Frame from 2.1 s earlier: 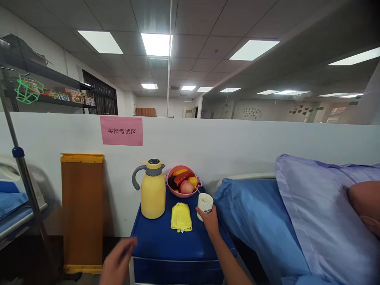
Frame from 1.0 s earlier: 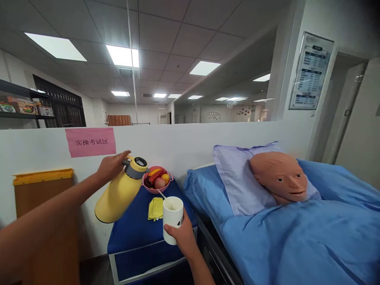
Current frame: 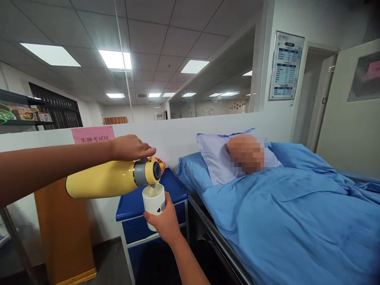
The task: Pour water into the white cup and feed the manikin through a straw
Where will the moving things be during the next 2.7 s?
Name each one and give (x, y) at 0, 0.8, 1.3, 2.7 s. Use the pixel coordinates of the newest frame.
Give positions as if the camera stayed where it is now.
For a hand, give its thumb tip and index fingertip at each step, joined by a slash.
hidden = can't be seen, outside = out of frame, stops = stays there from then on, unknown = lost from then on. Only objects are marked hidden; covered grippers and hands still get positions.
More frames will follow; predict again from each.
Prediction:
yellow thermos jug: (112, 179) (116, 179) (119, 180) (111, 183)
white cup with straw: (154, 206) (155, 214) (156, 219) (151, 222)
left hand: (143, 151)/(147, 153) (157, 159)/(164, 164) (161, 160)/(166, 165) (155, 163)/(160, 167)
right hand: (145, 213)/(154, 195) (144, 218)/(155, 199) (144, 221)/(155, 203) (138, 224)/(149, 203)

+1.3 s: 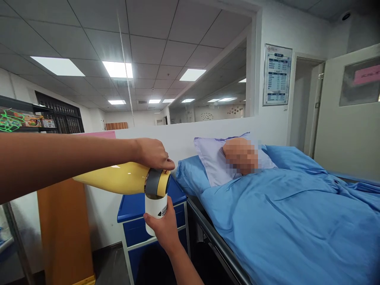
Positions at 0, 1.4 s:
yellow thermos jug: (123, 179) (116, 181)

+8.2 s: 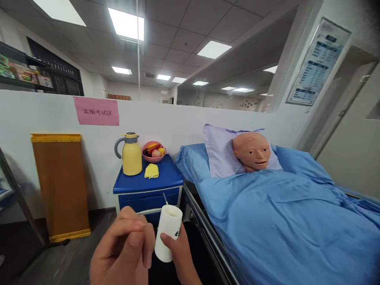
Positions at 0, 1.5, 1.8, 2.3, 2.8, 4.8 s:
white cup with straw: (168, 233) (184, 241) (184, 242) (184, 242) (183, 242) hidden
left hand: (135, 229)/(138, 229) (166, 222)/(165, 226) (165, 221)/(164, 226) (164, 221)/(165, 226) (163, 221)/(164, 225) (167, 210)/(166, 208)
right hand: (161, 236)/(167, 219) (177, 245)/(183, 222) stops

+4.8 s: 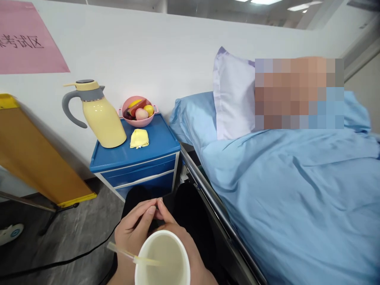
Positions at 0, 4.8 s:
left hand: (155, 206)/(155, 200) (147, 139)/(142, 135)

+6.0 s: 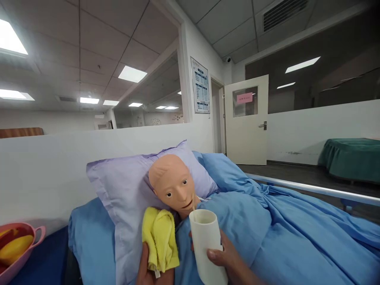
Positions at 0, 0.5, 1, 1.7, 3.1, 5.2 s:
white cup with straw: (208, 246) (213, 256) (211, 264) (210, 258) (209, 257) (212, 261)
yellow cloth: (160, 239) (167, 249) (168, 252) (169, 251) (170, 256) (157, 228)
left hand: (150, 239)/(158, 227) (164, 254)/(164, 242) (165, 254)/(163, 242) (167, 254)/(162, 240) (165, 259)/(157, 246) (160, 239)/(151, 225)
right hand: (207, 252)/(195, 234) (213, 259)/(198, 238) (211, 271)/(195, 244) (210, 259)/(197, 242) (209, 253)/(197, 243) (208, 270)/(201, 238)

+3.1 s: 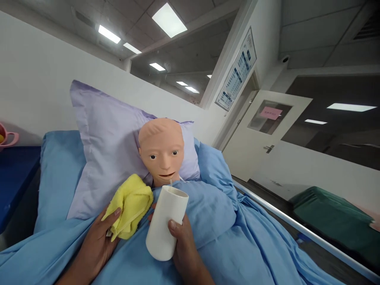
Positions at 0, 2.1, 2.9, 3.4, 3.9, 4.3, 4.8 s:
white cup with straw: (166, 223) (167, 227) (181, 217) (179, 217) (179, 220) stops
yellow cloth: (129, 207) (125, 178) (167, 180) (181, 170) (164, 182) (181, 168) (167, 180)
left hand: (123, 207)/(121, 194) (124, 188)/(121, 172) (170, 198)/(179, 195) (173, 182)/(189, 180) (161, 197)/(171, 197) (171, 180)/(189, 181) (166, 194)/(175, 195)
right hand: (169, 220)/(160, 208) (160, 232)/(165, 205) (181, 212)/(185, 195) (178, 212)/(181, 198) (179, 215)/(182, 199) stops

